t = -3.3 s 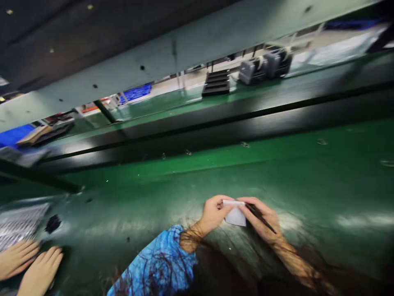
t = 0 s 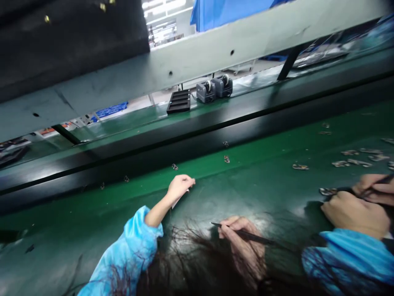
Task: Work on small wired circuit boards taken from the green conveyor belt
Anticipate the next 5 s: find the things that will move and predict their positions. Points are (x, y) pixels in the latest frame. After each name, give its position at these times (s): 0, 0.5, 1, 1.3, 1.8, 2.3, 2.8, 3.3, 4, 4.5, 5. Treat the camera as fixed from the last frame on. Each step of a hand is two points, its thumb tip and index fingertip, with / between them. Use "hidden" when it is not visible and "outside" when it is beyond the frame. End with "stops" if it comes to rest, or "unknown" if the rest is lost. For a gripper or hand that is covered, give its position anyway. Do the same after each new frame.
white sticker sheet: (179, 197) (201, 169) (152, 263) (151, 273) (154, 275) (154, 275) (152, 274) (152, 278) (151, 275) (147, 267) (158, 174)
black tweezers: (243, 234) (234, 242) (228, 250) (194, 265) (182, 253) (182, 249) (181, 247) (180, 244) (182, 238) (184, 234) (184, 234)
small wired circuit board: (227, 159) (224, 158) (188, 256) (183, 261) (183, 258) (186, 258) (185, 256) (188, 258) (185, 255) (178, 256) (166, 169)
left hand: (193, 178)/(194, 185) (224, 160)/(217, 159) (192, 260)/(190, 254) (187, 278)/(192, 277) (187, 277)/(193, 275) (186, 280)/(193, 277) (185, 279)/(192, 274) (183, 286)/(194, 276) (186, 281)/(192, 268) (183, 268)/(186, 261) (168, 166)/(169, 165)

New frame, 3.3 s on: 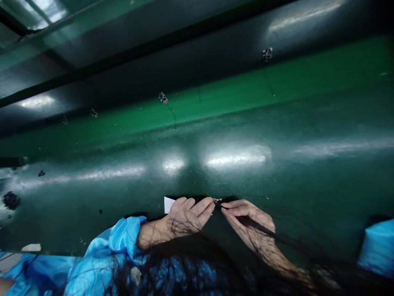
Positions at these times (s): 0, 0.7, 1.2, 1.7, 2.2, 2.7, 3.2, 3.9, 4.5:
white sticker sheet: (169, 205) (169, 204) (163, 197) (172, 94) (221, 187) (225, 197) (223, 194) (223, 197) (223, 197)
black tweezers: (247, 220) (251, 211) (254, 205) (254, 205) (254, 205) (254, 205) (301, 218) (294, 218) (295, 218)
small wired circuit board: (217, 201) (217, 201) (210, 204) (197, 79) (181, 67) stops
left hand: (201, 211)/(212, 206) (206, 211)/(214, 202) (202, 200)/(205, 194) (193, 77)/(192, 76) (222, 162)/(224, 159) (237, 204)/(228, 185) (228, 188)/(227, 187) stops

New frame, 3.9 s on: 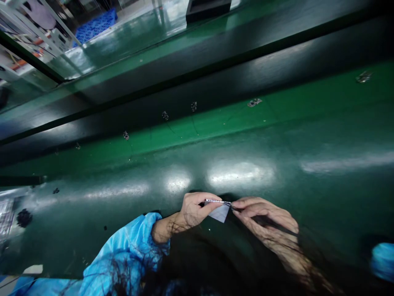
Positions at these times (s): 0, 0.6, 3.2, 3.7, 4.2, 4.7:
white sticker sheet: (219, 210) (218, 211) (252, 103) (184, 183) (173, 215) (174, 217)
black tweezers: (260, 219) (259, 218) hidden hidden (251, 219) (247, 225)
small wired circuit board: (363, 77) (363, 77) (291, 86) (224, 183) (215, 209) (216, 209)
left hand: (221, 202)/(222, 203) (221, 203)/(222, 203) (297, 92)/(287, 85) (224, 183)/(222, 179) (208, 220)/(213, 212) (207, 222)/(215, 215)

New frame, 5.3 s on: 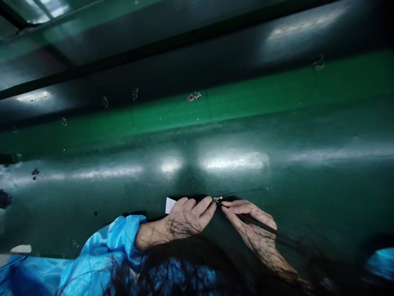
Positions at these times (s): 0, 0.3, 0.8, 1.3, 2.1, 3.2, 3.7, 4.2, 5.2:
white sticker sheet: (170, 205) (170, 205) (170, 205) (170, 205) (168, 205) (207, 142) (229, 190) (227, 196) (227, 200)
black tweezers: (248, 218) (248, 219) (247, 219) (247, 219) (239, 195) hidden (261, 198) (254, 201) (276, 213)
small wired circuit board: (217, 200) (217, 200) (217, 200) (217, 199) (215, 201) (187, 80) stops
left hand: (205, 211)/(213, 205) (202, 212)/(213, 205) (204, 212)/(213, 204) (204, 211)/(213, 203) (205, 211)/(214, 202) (213, 104)/(217, 109) (217, 176)/(221, 169) (224, 189)/(224, 187) (229, 193)/(227, 193)

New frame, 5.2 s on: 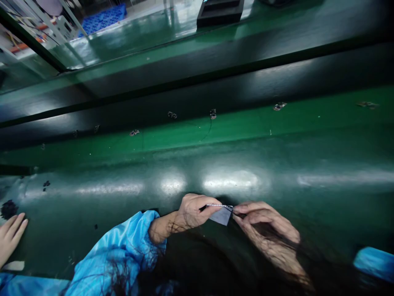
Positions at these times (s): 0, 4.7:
white sticker sheet: (220, 214) (172, 215)
small wired circuit board: (368, 104) (218, 205)
left hand: (221, 206)/(221, 207) (208, 219)/(211, 209)

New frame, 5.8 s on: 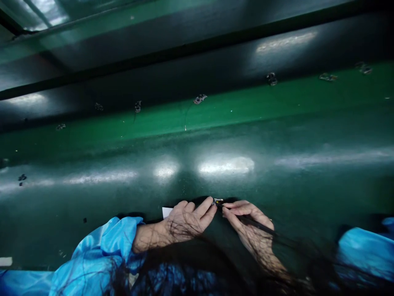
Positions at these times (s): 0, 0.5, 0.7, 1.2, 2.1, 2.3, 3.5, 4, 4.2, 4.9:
black tweezers: (247, 220) (248, 220) (248, 220) (248, 220) (255, 220) (260, 225) (251, 221) (246, 225) stops
left hand: (201, 217)/(213, 206) (201, 218)/(214, 207) (202, 217)/(215, 206) (200, 216)/(213, 206) (203, 214)/(213, 204) (209, 212)/(209, 197) (202, 206)/(210, 203) (201, 209)/(210, 204) stops
right hand: (226, 211)/(233, 216) (226, 212)/(233, 216) (226, 211)/(232, 216) (225, 212)/(232, 216) (232, 211)/(240, 215) (244, 211)/(236, 206) (241, 218)/(233, 213) (226, 216)/(231, 222) stops

